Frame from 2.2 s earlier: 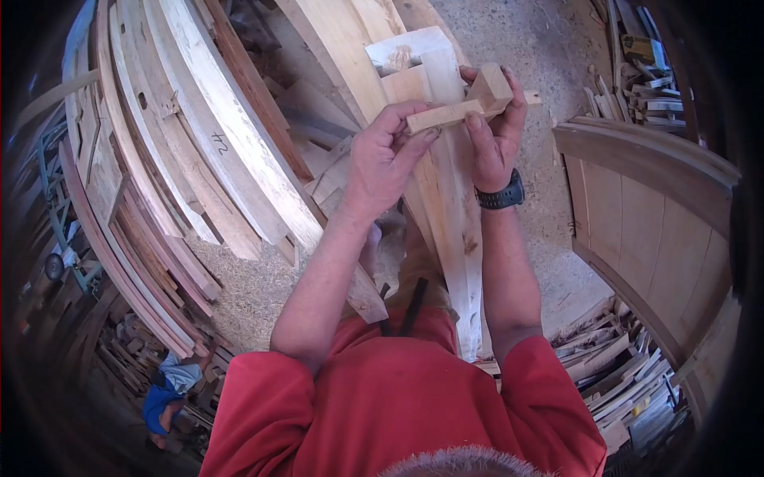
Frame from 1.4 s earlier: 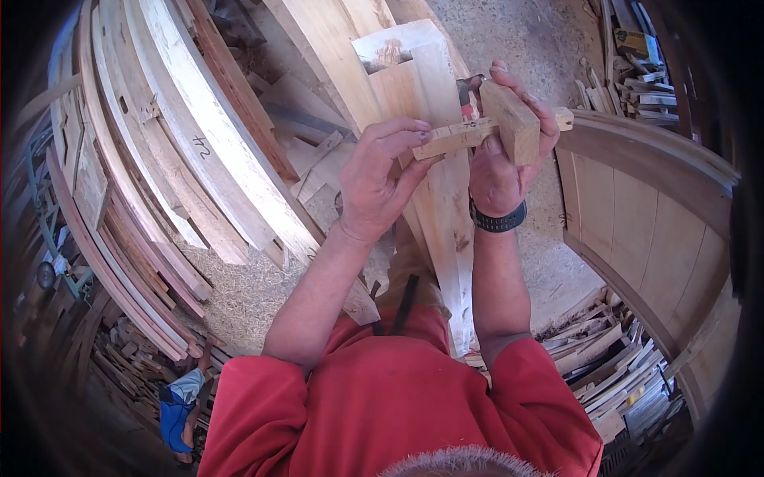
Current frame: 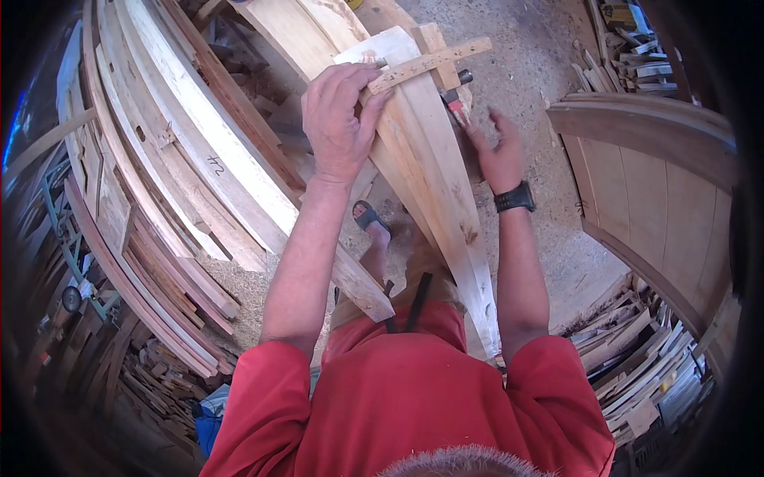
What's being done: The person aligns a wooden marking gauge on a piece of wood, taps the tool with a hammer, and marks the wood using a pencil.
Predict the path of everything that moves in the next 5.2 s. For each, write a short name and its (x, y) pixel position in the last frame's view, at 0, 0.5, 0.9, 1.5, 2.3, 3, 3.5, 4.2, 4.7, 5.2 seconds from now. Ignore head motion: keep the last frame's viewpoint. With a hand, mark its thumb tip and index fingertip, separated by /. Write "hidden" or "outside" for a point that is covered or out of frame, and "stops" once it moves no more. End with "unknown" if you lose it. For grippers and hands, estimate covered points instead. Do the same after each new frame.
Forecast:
wooden marking gauge: (434, 60) (435, 61) (434, 59) (432, 59) (435, 63) (439, 63) (440, 69) (430, 70) (434, 76) (441, 93)
red-handled claw hammer: (460, 116) (486, 120) (498, 168) (420, 159) (504, 184) (447, 147) (484, 111) hidden hidden hidden
left hand: (385, 91)/(375, 75) (385, 91)/(377, 74) (386, 88)/(378, 71) (386, 91)/(378, 73) (387, 94)/(381, 78) (391, 94)/(386, 77) (390, 98)/(381, 83) (386, 100)/(379, 82) (431, 128)/(349, 96) (428, 133)/(349, 98)
right hand: (475, 129)/(493, 106) (489, 138)/(496, 134) (485, 189)/(468, 184) (421, 171)/(413, 166) (496, 194)/(479, 194) (435, 172)/(425, 171) (484, 133)/(491, 123) (421, 74)/(440, 34) (411, 83)/(441, 47) (421, 99)/(445, 66)

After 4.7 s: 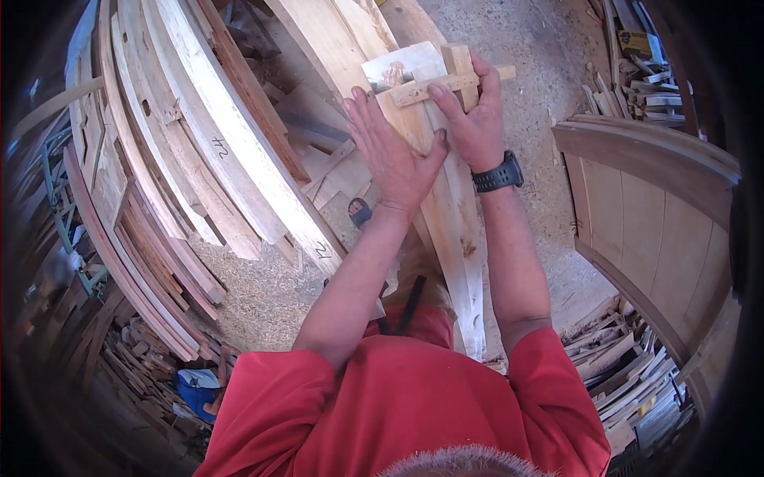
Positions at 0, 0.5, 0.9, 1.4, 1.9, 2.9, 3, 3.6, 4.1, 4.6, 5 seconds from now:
wooden marking gauge: (454, 83) (458, 101) (458, 110) (441, 58) (443, 59) (442, 55) (445, 61) (445, 65) (443, 61) stops
right hand: (431, 88)/(464, 55) (438, 105)/(465, 74) (435, 116)/(469, 84) (413, 57)/(447, 40) (419, 61)/(449, 47) (420, 52)/(448, 44) (422, 59)/(452, 50) (423, 63)/(452, 49) (419, 56)/(449, 47) stops

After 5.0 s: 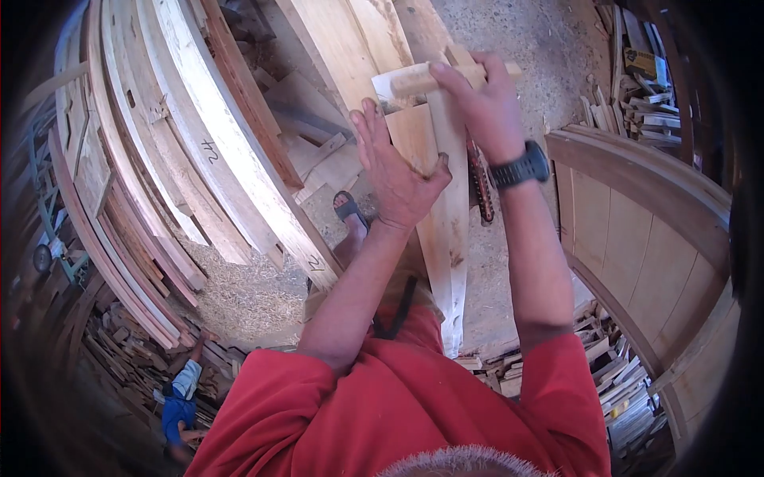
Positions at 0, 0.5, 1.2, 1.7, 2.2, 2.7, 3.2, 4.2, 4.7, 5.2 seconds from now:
wooden marking gauge: (457, 75) (461, 83) (446, 51) (445, 50) (444, 53) (472, 107) (465, 139) (468, 151) (422, 158) (352, 145)
right hand: (434, 69)/(465, 60) (434, 77)/(469, 68) (421, 46)/(458, 41) (420, 44)/(455, 40) (421, 48)/(460, 37) (493, 111)/(484, 95) (476, 138)/(484, 114) (452, 148)/(482, 119) (444, 175)/(468, 117) (415, 359)/(415, 356)

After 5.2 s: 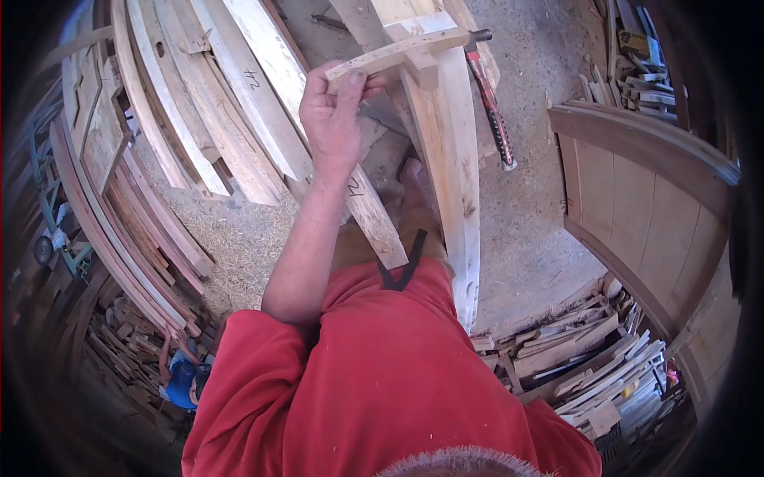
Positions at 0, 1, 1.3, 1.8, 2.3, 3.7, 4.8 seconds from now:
wooden marking gauge: (408, 50) (287, 148) (330, 155) (400, 132) (403, 129) stops
yellow pencil: hidden hidden hidden hidden (559, 246) (475, 9) (474, 11)
left hand: (354, 72)/(352, 65) (225, 149)/(245, 142) (265, 111)/(285, 117) (367, 81)/(379, 88) (420, 79)/(395, 73) (414, 82)/(399, 80) (413, 82)/(398, 82)
right hand: (441, 318)/(439, 317) (450, 327)/(438, 318) (464, 350)/(453, 332) (468, 350)/(469, 353) (553, 233)/(543, 245) (446, 2)/(441, 11) (442, 6)/(440, 16)

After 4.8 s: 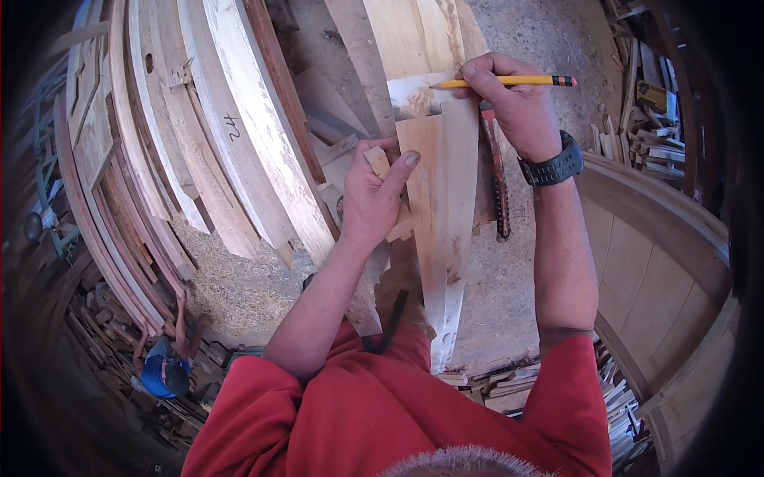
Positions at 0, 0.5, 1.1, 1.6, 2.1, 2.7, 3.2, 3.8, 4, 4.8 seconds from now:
wooden marking gauge: (396, 209) (397, 209) (397, 210) (398, 209) (398, 209) (398, 210) (389, 219) (450, 191) (491, 155) (484, 83)
yellow pencil: (504, 81) (506, 81) (506, 84) (509, 85) (510, 88) (516, 91) (532, 182) (507, 268) (522, 229) (534, 121)
right hand: (465, 70)/(460, 79) (466, 70)/(465, 86) (468, 74)/(469, 93) (470, 76)/(467, 93) (470, 82)/(466, 95) (480, 87)/(470, 96) (524, 152)/(507, 131) (486, 262)/(502, 217) (499, 200)/(529, 165) (505, 76)/(518, 90)

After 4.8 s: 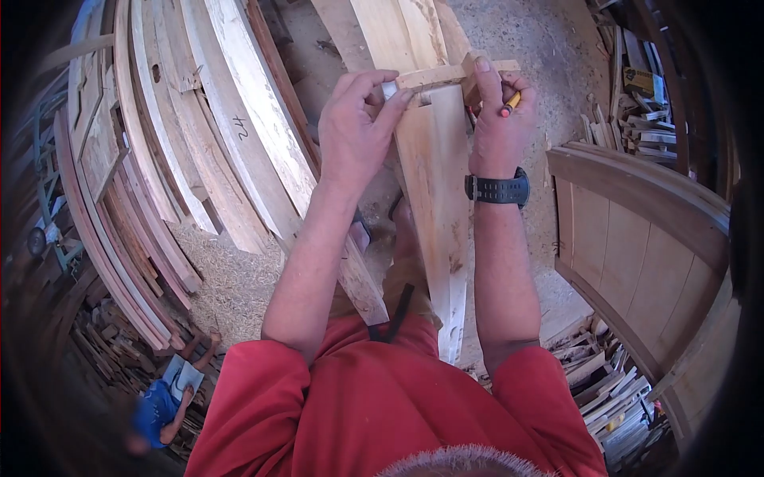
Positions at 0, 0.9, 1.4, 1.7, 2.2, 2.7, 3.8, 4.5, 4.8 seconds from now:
wooden marking gauge: (464, 73) (458, 72) (461, 70) (460, 63) (461, 60) (470, 80) (466, 89) (464, 78) (464, 78)
yellow pencil: (512, 103) (504, 91) (514, 86) (515, 97) (516, 105) (521, 123) (518, 102) (516, 94) (516, 91)
left hand: (403, 95)/(390, 78) (400, 83)/(398, 77) (405, 86)/(399, 73) (400, 81)/(399, 75) (402, 89)/(397, 69) (412, 101)/(412, 79) (416, 112)/(400, 73) (410, 92)/(398, 63) (412, 95)/(405, 66)
right hand: (481, 65)/(496, 78) (476, 59)/(479, 74) (485, 57)/(479, 70) (492, 63)/(475, 65) (489, 81)/(488, 72) (494, 117)/(502, 93) (497, 93)/(501, 69) (486, 70)/(493, 68) (486, 75)/(494, 67)

